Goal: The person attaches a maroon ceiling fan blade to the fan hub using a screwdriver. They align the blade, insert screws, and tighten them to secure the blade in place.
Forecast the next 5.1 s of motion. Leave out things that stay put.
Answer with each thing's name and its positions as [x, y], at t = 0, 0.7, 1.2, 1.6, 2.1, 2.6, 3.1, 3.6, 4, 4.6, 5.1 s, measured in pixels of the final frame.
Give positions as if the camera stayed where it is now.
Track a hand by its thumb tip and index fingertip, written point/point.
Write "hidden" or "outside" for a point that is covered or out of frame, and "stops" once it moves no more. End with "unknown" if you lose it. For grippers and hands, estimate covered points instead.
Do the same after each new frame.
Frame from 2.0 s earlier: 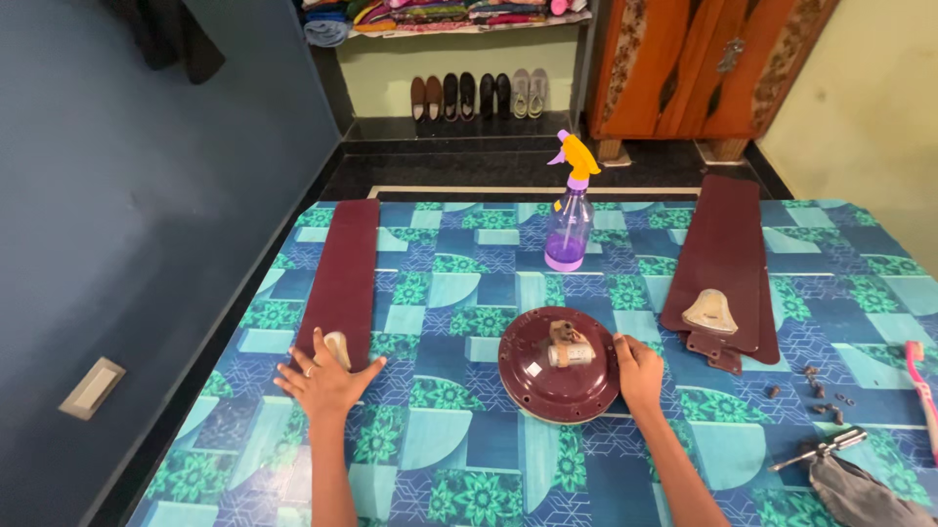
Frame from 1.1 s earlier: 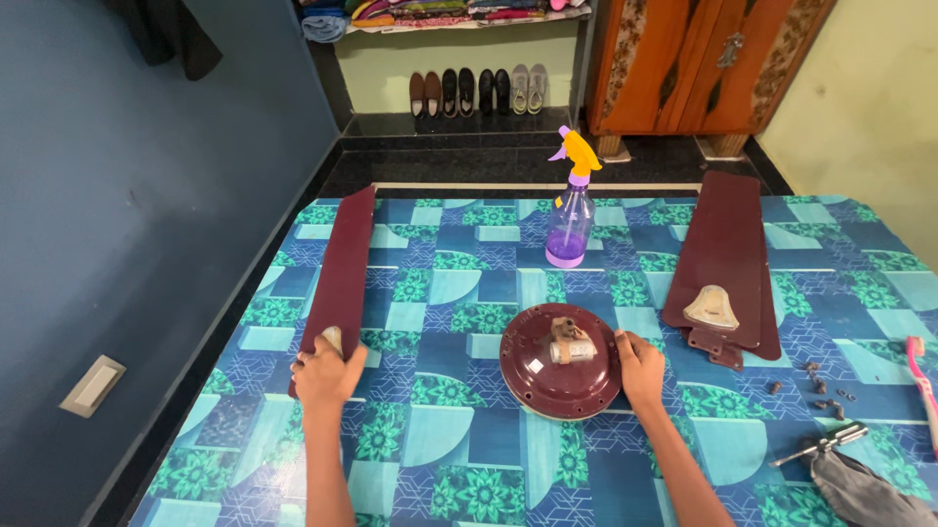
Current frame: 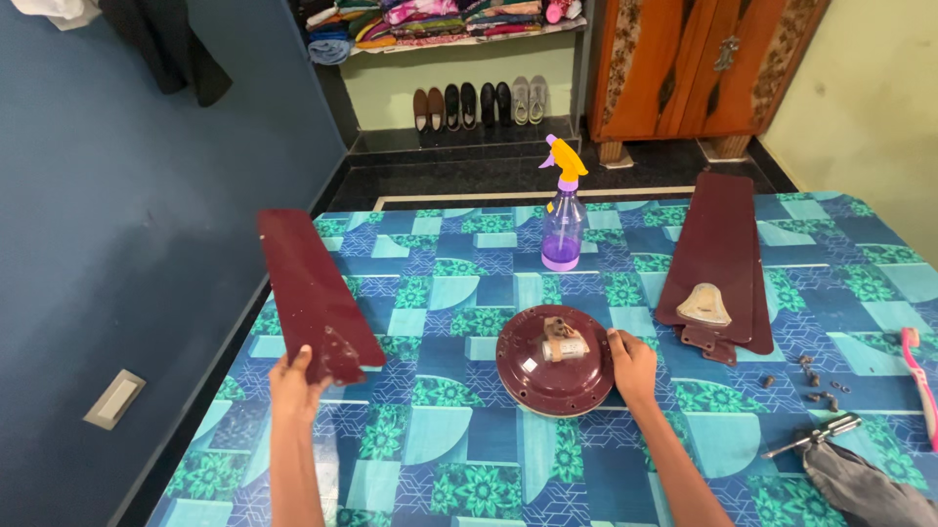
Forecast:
maroon fan blade: [314, 296] [349, 332] [354, 345] [367, 336] [362, 349] [364, 351] [352, 354] [353, 352] [353, 353] [345, 366] [345, 370]
left hand: [306, 346]/[309, 338] [436, 357]/[403, 349] [468, 357]/[429, 349] [478, 361]/[435, 350] [485, 368]/[449, 360] [498, 400]/[491, 390] [489, 360]/[490, 340] [494, 373]/[488, 346] stops
right hand: [611, 328]/[610, 341] [610, 331]/[606, 330] [612, 331]/[607, 331] [611, 330]/[606, 331] [607, 320]/[604, 321] [580, 330]/[570, 326] [508, 375]/[502, 359] stops

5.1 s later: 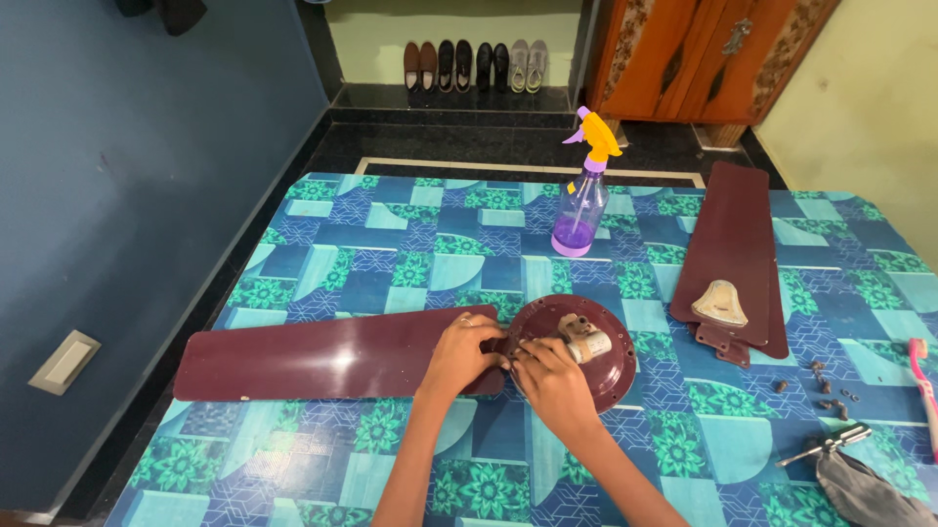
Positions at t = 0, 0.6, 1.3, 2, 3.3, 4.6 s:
maroon fan blade: [340, 357] [341, 357] [342, 358] [336, 367] [489, 331] [489, 331]
round maroon fan hub: [573, 353] [572, 353] [571, 353] [564, 347] [595, 350] [595, 350]
left hand: [507, 364]/[501, 337] [506, 364]/[503, 335] [507, 364]/[502, 338] [498, 362]/[496, 335] [653, 348]/[668, 327] [843, 404]/[853, 393]
right hand: [521, 370]/[519, 354] [517, 369]/[519, 356] [517, 370]/[517, 355] [516, 370]/[516, 355] [673, 353]/[677, 326] [876, 406]/[873, 386]

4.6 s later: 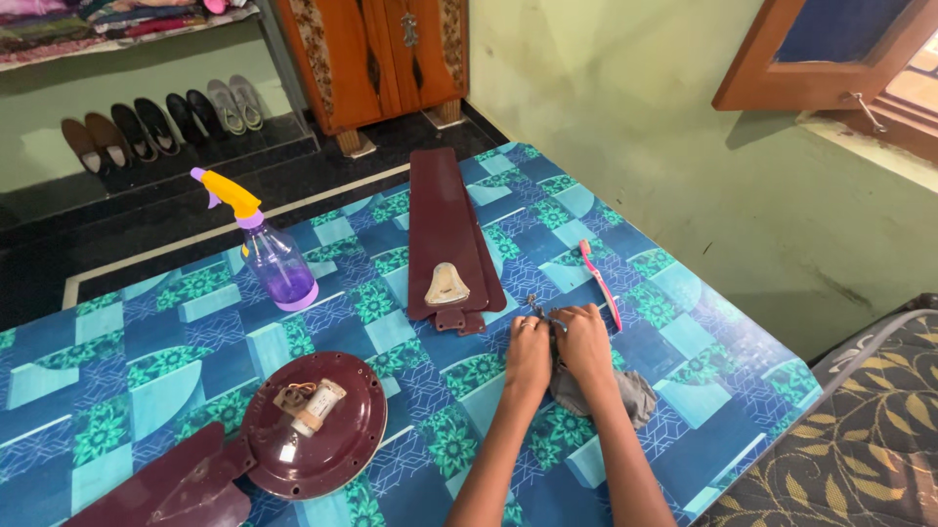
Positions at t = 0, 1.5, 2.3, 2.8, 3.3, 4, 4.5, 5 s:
small dark screw: hidden hidden [544, 307] [498, 337] [426, 431] outside outside outside
left hand: [542, 338]/[545, 324] [522, 333]/[519, 325] [521, 334]/[518, 324] [495, 353]/[493, 343] [349, 524]/[342, 511] outside outside outside
right hand: [558, 329]/[550, 314] [559, 309]/[557, 304] [556, 308]/[552, 305] [508, 335]/[502, 328] [368, 486]/[365, 478] outside outside outside

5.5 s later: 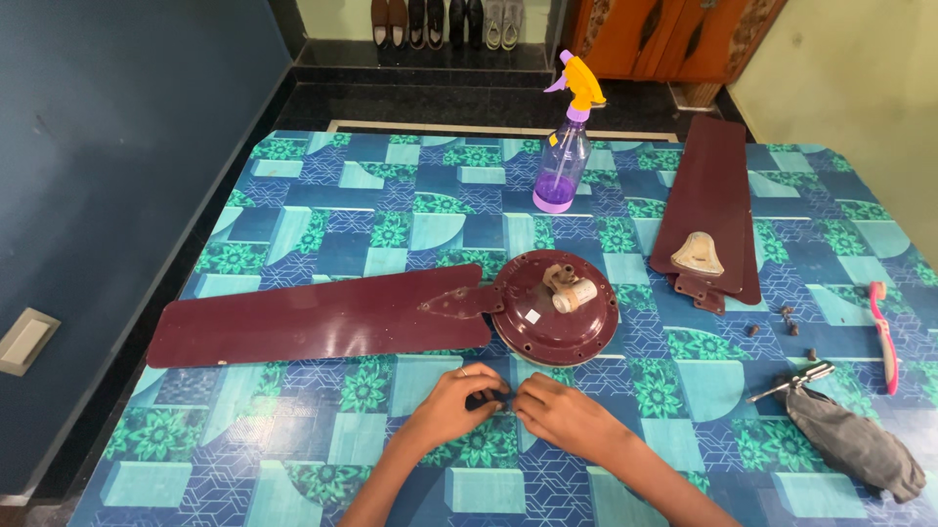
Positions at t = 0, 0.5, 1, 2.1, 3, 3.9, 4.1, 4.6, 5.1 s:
small dark screw: [514, 405] [523, 399] [524, 386] [523, 317] hidden hidden hidden hidden hidden
left hand: [498, 408]/[505, 394] [496, 402]/[504, 391] [496, 387]/[500, 378] [495, 312]/[487, 300] [494, 287]/[495, 276] [491, 314]/[486, 275] [490, 316]/[483, 282] stops
right hand: [519, 418]/[520, 410] [525, 410]/[526, 401] [522, 394]/[520, 396] [529, 327]/[525, 317] [529, 325]/[524, 317] [523, 328]/[513, 309] [509, 335]/[504, 309] [505, 342]/[506, 309] [505, 342]/[505, 309]

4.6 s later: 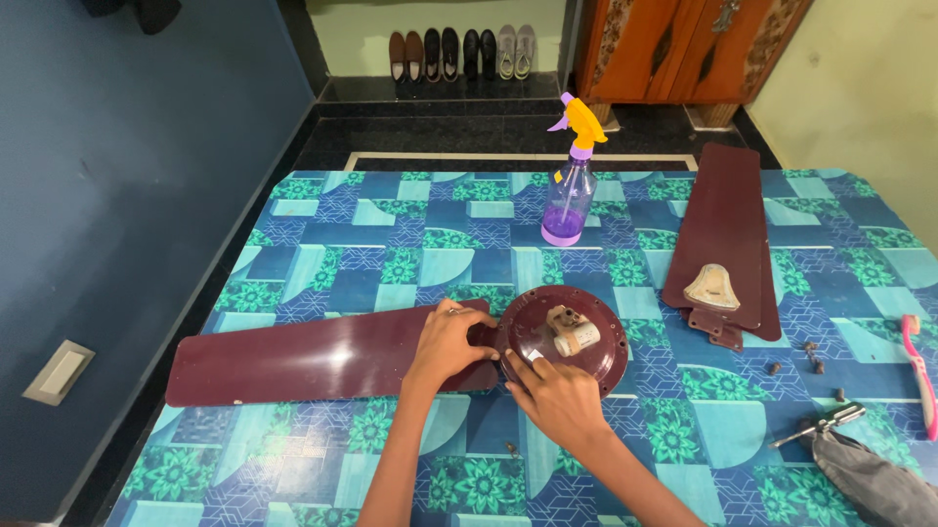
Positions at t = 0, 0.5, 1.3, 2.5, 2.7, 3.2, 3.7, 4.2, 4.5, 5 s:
small dark screw: hidden hidden hidden hidden hidden hidden hidden [518, 379] [517, 364] [495, 318]
right hand: [511, 386]/[511, 352] [510, 386]/[511, 352] [510, 387]/[511, 352] [510, 389]/[513, 348] [510, 390]/[513, 349] [511, 389]/[513, 349] [519, 386]/[519, 348] [535, 388]/[523, 374] [521, 371]/[525, 362] [504, 320]/[494, 314]

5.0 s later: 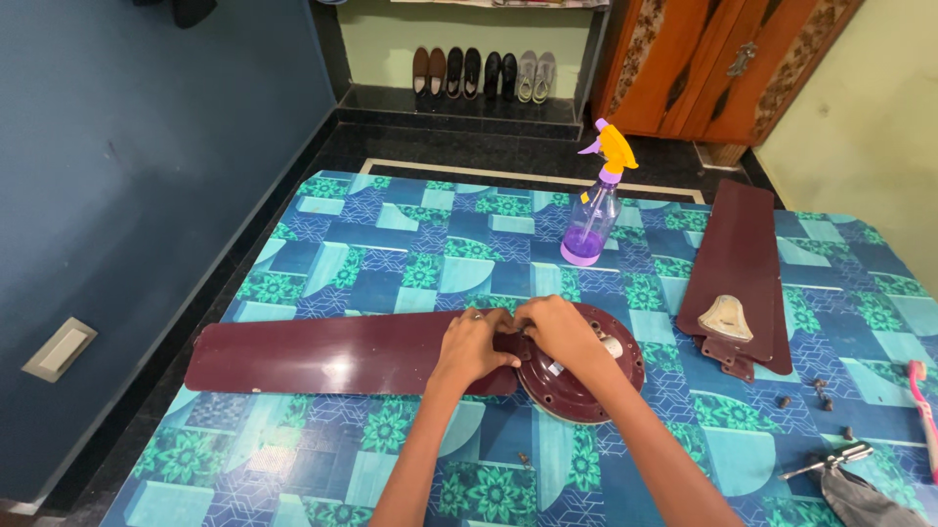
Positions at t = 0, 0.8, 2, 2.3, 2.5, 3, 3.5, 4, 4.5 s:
right hand: [529, 331]/[519, 324] [528, 334]/[517, 328] [521, 334]/[527, 328] [526, 335]/[524, 330] [528, 334]/[524, 331] [524, 335]/[526, 331] [524, 332]/[533, 328] [518, 340]/[536, 327] [529, 320]/[537, 318]

